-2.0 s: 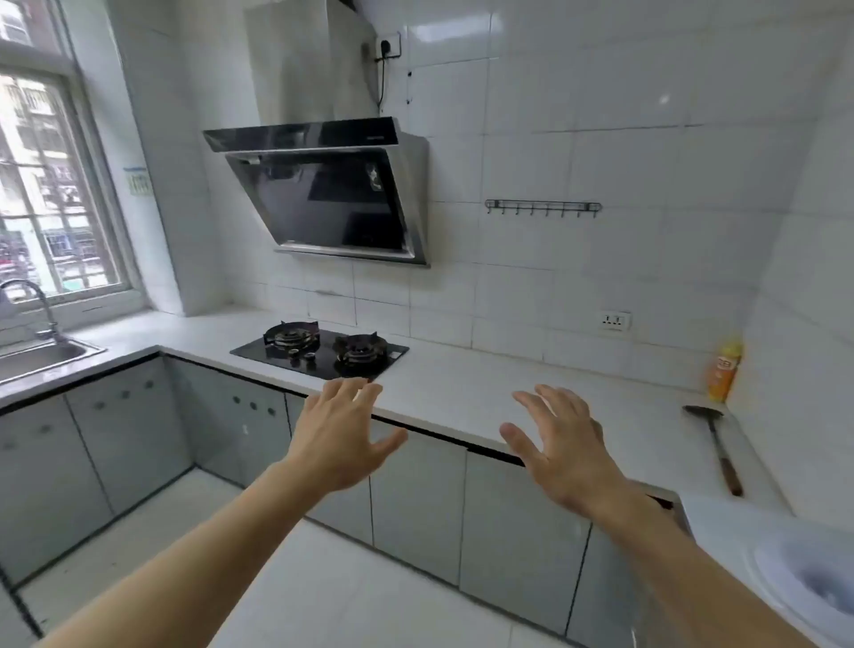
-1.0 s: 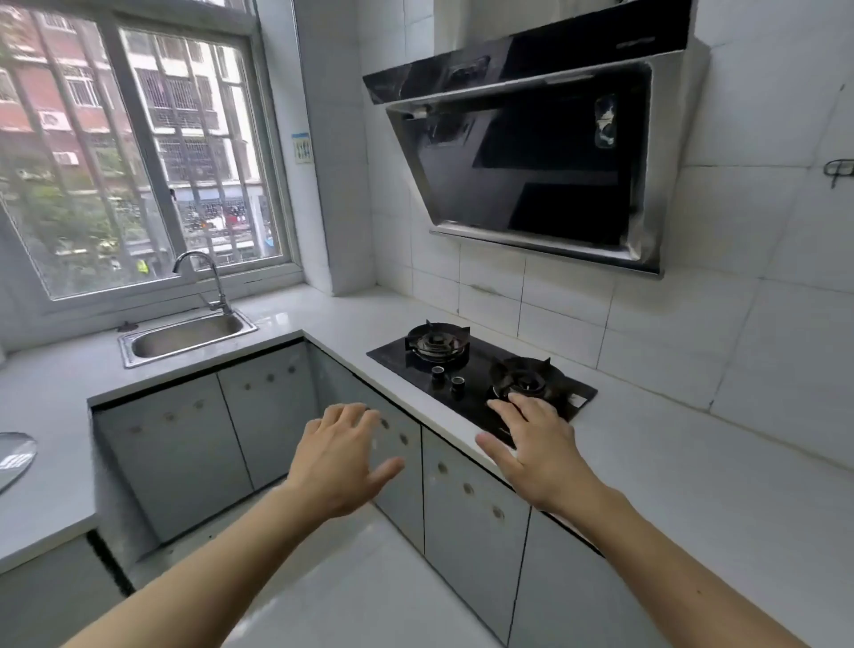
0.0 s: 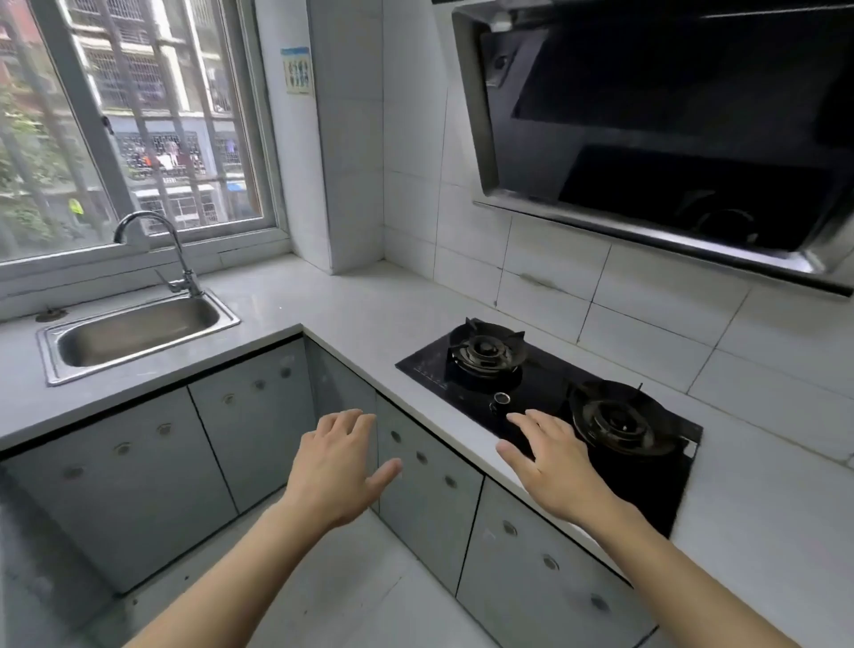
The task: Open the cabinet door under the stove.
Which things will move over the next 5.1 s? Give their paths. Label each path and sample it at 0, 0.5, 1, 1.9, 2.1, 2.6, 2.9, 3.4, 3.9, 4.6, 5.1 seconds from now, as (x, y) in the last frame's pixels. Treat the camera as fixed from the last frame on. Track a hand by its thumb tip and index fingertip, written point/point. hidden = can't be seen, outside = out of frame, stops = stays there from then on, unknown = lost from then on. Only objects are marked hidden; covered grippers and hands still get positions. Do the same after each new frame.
grey cabinet door with round vents: (424, 497) (424, 497) (424, 497) (424, 497) (424, 497) (414, 477) (410, 475) (401, 479) (386, 474) (362, 465) (344, 467)
left hand: (401, 453)/(374, 408) (408, 382)/(390, 355) (442, 398)/(434, 381) (454, 454)/(457, 453) (456, 454)/(460, 454) (451, 465)/(459, 453) (450, 468)/(448, 466) (428, 476)/(415, 477) (402, 482)/(390, 447) (328, 505)/(337, 464) (321, 458)/(322, 453)
right hand: (502, 441)/(511, 411) (456, 383)/(467, 373) (470, 418)/(492, 414) (475, 457)/(490, 443) (474, 460)/(489, 442) (473, 467)/(489, 445) (474, 467)/(489, 447) (460, 469)/(479, 445) (427, 452)/(438, 425) (411, 441)/(423, 414) (411, 442)/(425, 414)

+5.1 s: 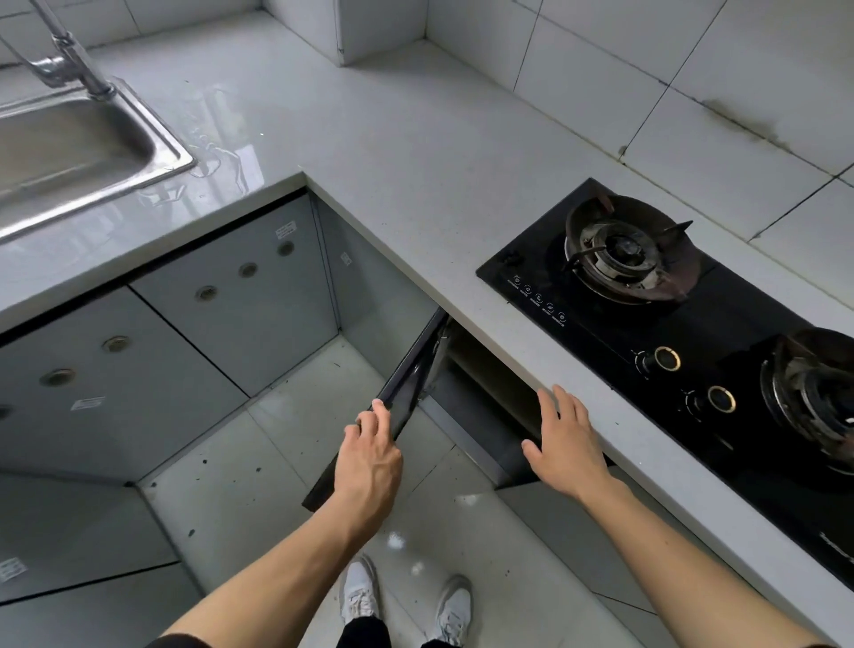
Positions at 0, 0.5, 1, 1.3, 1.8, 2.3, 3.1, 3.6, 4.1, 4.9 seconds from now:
grey cabinet door with round vents: (390, 405) (364, 394) (393, 383) stops
grey cabinet door with round vents: (560, 528) (560, 528) (560, 528) (560, 528) (560, 528) (688, 574) (683, 576) (673, 618) outside outside
left hand: (379, 452)/(375, 433) (344, 430)/(343, 395) (383, 411)/(376, 385) (521, 423)/(522, 398) (631, 482)/(658, 445) (596, 481)/(634, 446) (593, 483)/(635, 447) (585, 477)/(623, 451) (583, 483)/(622, 451) (644, 554)/(679, 527)
right hand: (525, 434)/(545, 384) (522, 431)/(545, 381) (559, 445)/(585, 406) (627, 493)/(664, 462) (709, 533)/(664, 526) (739, 542)/(660, 499) (722, 564)/(659, 522) (618, 584)/(624, 601) outside outside

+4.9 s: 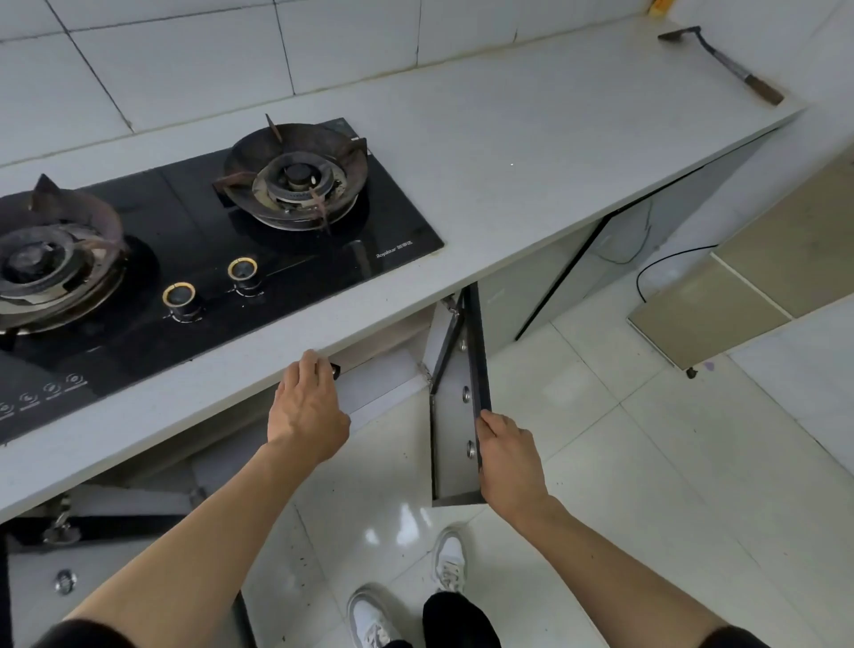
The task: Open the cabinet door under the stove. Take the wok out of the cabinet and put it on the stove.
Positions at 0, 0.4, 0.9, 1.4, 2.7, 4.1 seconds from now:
grey cabinet door with round vents: (460, 408) (485, 396) (513, 385) (511, 387) (481, 364) (481, 364)
left hand: (335, 409)/(325, 367) (364, 389)/(360, 343) (371, 395)/(363, 342) (372, 399)/(368, 339) (251, 447)/(225, 425) (270, 438)/(254, 418)
right hand: (501, 506)/(486, 448) (510, 462)/(526, 407) (548, 416)/(573, 375) (542, 427)/(559, 387) (324, 416)/(319, 387) (363, 391)/(337, 376)

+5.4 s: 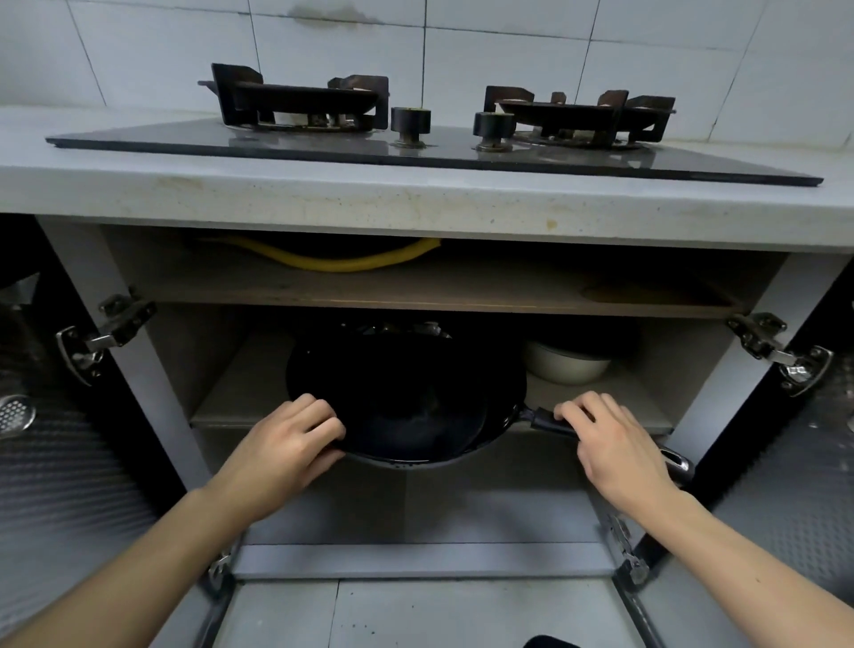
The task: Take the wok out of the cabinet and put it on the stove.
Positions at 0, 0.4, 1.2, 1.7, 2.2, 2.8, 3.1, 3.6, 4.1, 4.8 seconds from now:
black wok with long handle: (407, 394) (405, 395) (397, 412) (377, 448) hidden hidden hidden outside outside outside
left hand: (343, 449)/(336, 442) (327, 452)/(330, 442) (298, 482)/(314, 476) (183, 610)/(183, 612) unknown
right hand: (597, 454)/(565, 417) (602, 457)/(568, 423) (649, 475)/(600, 440) (805, 476)/(716, 423) outside unknown

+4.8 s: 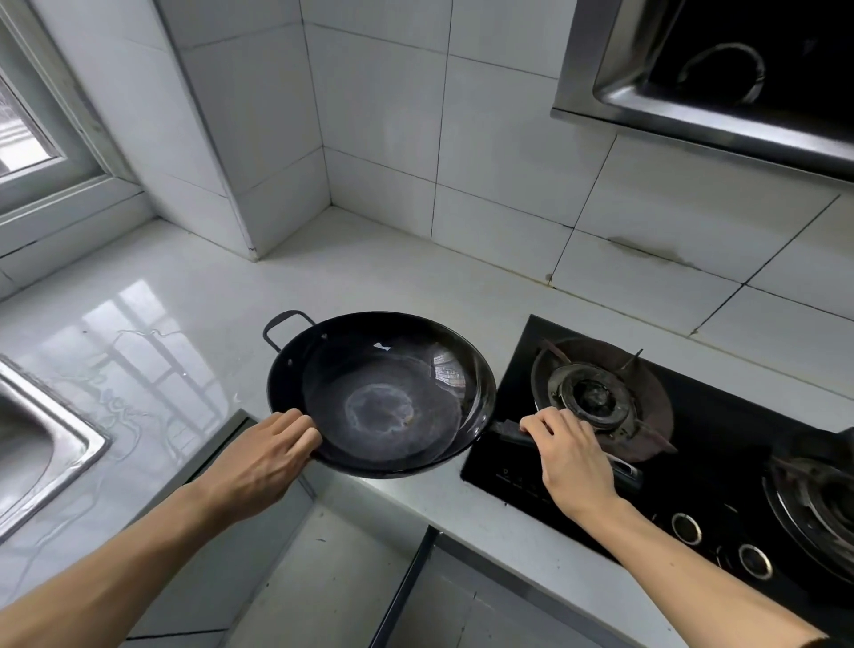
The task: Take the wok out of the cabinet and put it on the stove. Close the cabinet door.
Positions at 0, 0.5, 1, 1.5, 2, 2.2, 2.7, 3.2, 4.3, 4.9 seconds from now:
grey cabinet door with round vents: (404, 595) (404, 595) (404, 595) (404, 595) (404, 595) (404, 595) (374, 629) (391, 609) (516, 645) (521, 615)
left hand: (315, 448)/(311, 448) (294, 445)/(304, 440) (293, 450)/(303, 448) (302, 471)/(327, 449) (366, 601)/(374, 558) outside/(361, 638) outside outside outside/(547, 642) outside/(563, 622)
right hand: (564, 467)/(529, 431) (536, 472)/(508, 436) (533, 477)/(507, 442) (523, 489)/(517, 453) (588, 618)/(583, 563) outside/(613, 629) outside outside outside/(636, 619) outside/(640, 621)

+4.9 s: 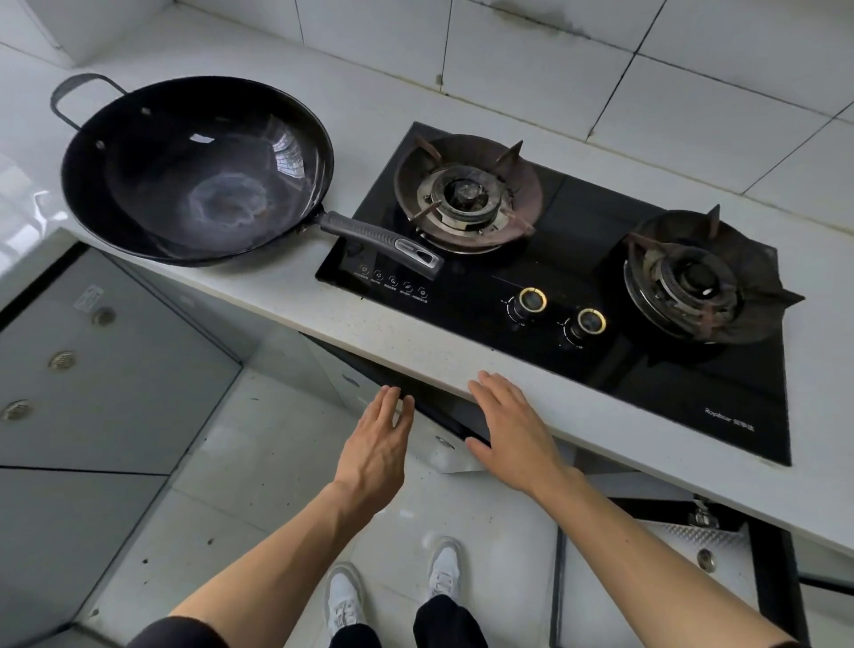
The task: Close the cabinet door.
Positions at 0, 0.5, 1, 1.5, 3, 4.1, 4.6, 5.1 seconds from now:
grey cabinet door with round vents: (407, 414) (403, 400) (390, 393) (381, 397) stops
grey cabinet door with round vents: (694, 568) (694, 568) (694, 568) (694, 568) (694, 568) outside (700, 645) (640, 558)
left hand: (384, 439)/(407, 388) (399, 446)/(418, 389) (414, 450)/(427, 386) (408, 446)/(420, 384) (792, 597)/(813, 529) (650, 505)/(675, 470) (634, 508)/(664, 468) (610, 487)/(639, 447)
right hand: (463, 432)/(472, 374) (463, 429)/(471, 374) (464, 429)/(472, 375) (470, 428)/(473, 375) outside outside outside/(720, 647) (653, 625)/(665, 567)

